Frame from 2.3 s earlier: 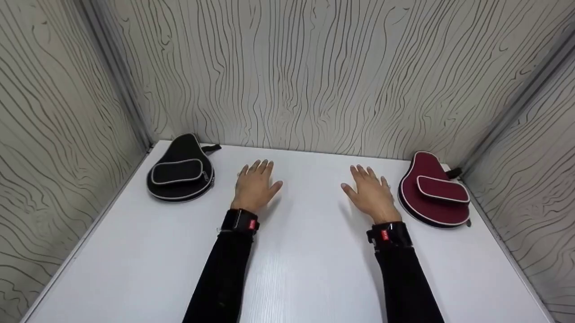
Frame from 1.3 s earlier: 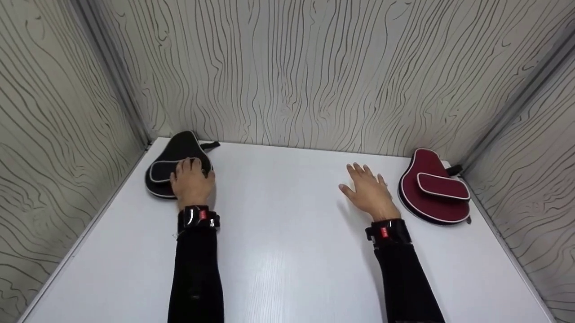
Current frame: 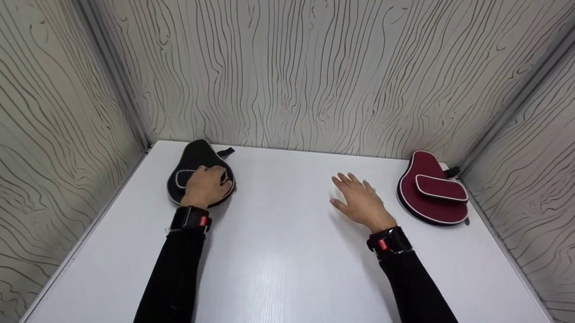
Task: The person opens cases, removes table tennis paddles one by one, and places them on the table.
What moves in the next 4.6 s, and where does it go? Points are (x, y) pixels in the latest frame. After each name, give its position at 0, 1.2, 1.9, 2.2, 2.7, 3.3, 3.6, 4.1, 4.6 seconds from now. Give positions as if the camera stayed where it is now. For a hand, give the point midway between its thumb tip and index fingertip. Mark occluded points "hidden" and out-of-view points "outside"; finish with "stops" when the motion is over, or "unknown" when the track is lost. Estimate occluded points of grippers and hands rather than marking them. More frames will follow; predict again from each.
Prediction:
black paddle case with white trim: (200, 175) (219, 182) (248, 190) (259, 194) (271, 203) stops
left hand: (234, 184) (243, 192) (275, 203) (285, 207) (298, 216) (297, 216) (297, 216) (286, 215) (282, 221)
right hand: (339, 196) (334, 204) (328, 205) (322, 209) (314, 227) (311, 229) (315, 229) (319, 231) (320, 231)

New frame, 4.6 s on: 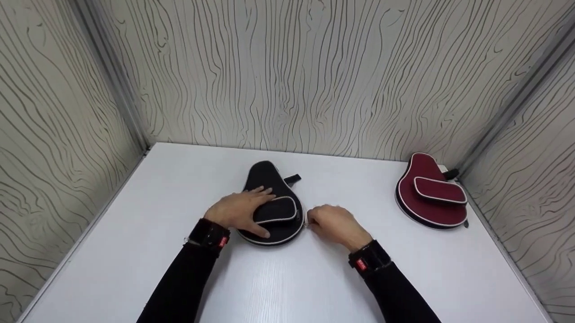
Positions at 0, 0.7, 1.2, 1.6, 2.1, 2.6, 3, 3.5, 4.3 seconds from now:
black paddle case with white trim: (269, 205) (273, 202) (276, 198) (278, 192) (278, 191) (282, 194) (287, 200) (293, 207) (294, 210)
left hand: (279, 223) (285, 219) (291, 213) (293, 206) (294, 205) (293, 210) (296, 216) (297, 226) (295, 227)
right hand: (318, 234) (323, 227) (324, 228) (320, 230) (321, 229) (331, 224) (344, 219) (350, 218) (351, 218)

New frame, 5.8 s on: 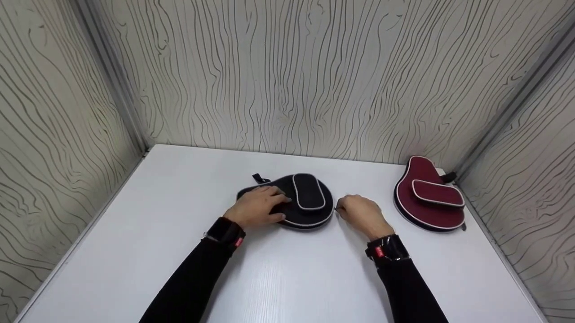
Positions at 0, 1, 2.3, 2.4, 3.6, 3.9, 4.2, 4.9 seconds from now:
black paddle case with white trim: (289, 201) (288, 192) (293, 196) (293, 196) (306, 220) (306, 218) (304, 216) (299, 209)
left hand: (295, 216) (295, 207) (299, 218) (300, 220) (314, 256) (317, 253) unknown

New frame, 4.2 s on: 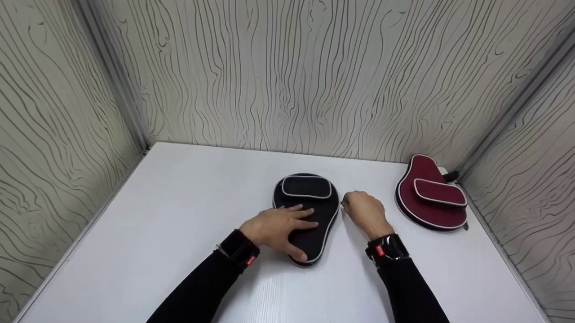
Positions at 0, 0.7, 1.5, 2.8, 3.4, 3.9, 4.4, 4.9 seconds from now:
black paddle case with white trim: (305, 214) (300, 208) (294, 204) (278, 192) (275, 191) (271, 193) (267, 200) (265, 208)
right hand: (356, 215) (344, 215) (336, 218) (319, 231) (315, 237) (323, 230) (331, 223) (333, 221)

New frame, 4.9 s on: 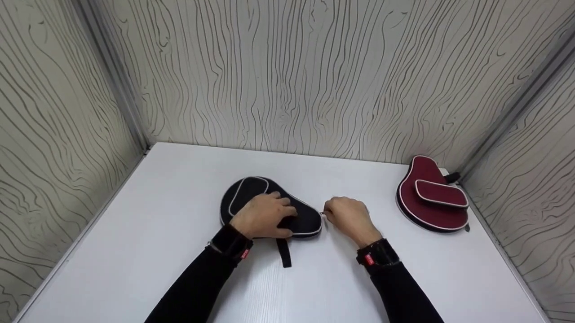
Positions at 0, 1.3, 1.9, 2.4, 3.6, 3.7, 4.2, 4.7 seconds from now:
black paddle case with white trim: (266, 209) (261, 205) (260, 204) (259, 203) (269, 202) (274, 201) (289, 201) (288, 203)
left hand: (299, 232) (296, 220) unknown
right hand: (334, 222) (331, 229) (326, 234) (313, 237) (333, 220) (333, 219) (339, 217) (340, 222)

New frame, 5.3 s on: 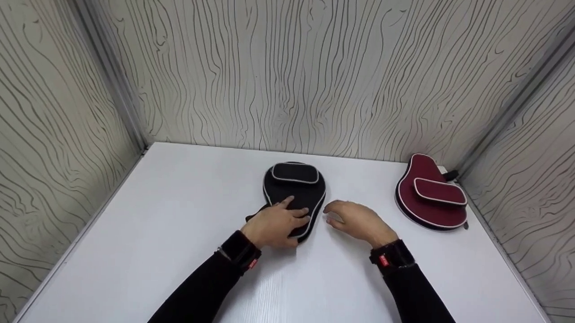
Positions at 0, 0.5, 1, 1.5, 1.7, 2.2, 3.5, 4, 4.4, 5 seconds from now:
black paddle case with white trim: (293, 198) (292, 195) (293, 195) (298, 196) (297, 195) (290, 197) (281, 204) (286, 210) stops
left hand: (311, 237) (302, 219) (300, 213) (307, 202) (302, 194) (288, 181) (309, 221) (321, 238) (327, 245) (325, 240)
right hand: (333, 224) (329, 226) (325, 224) (325, 230) (325, 231) (332, 229) (342, 234) (346, 240) (346, 240) (342, 243)

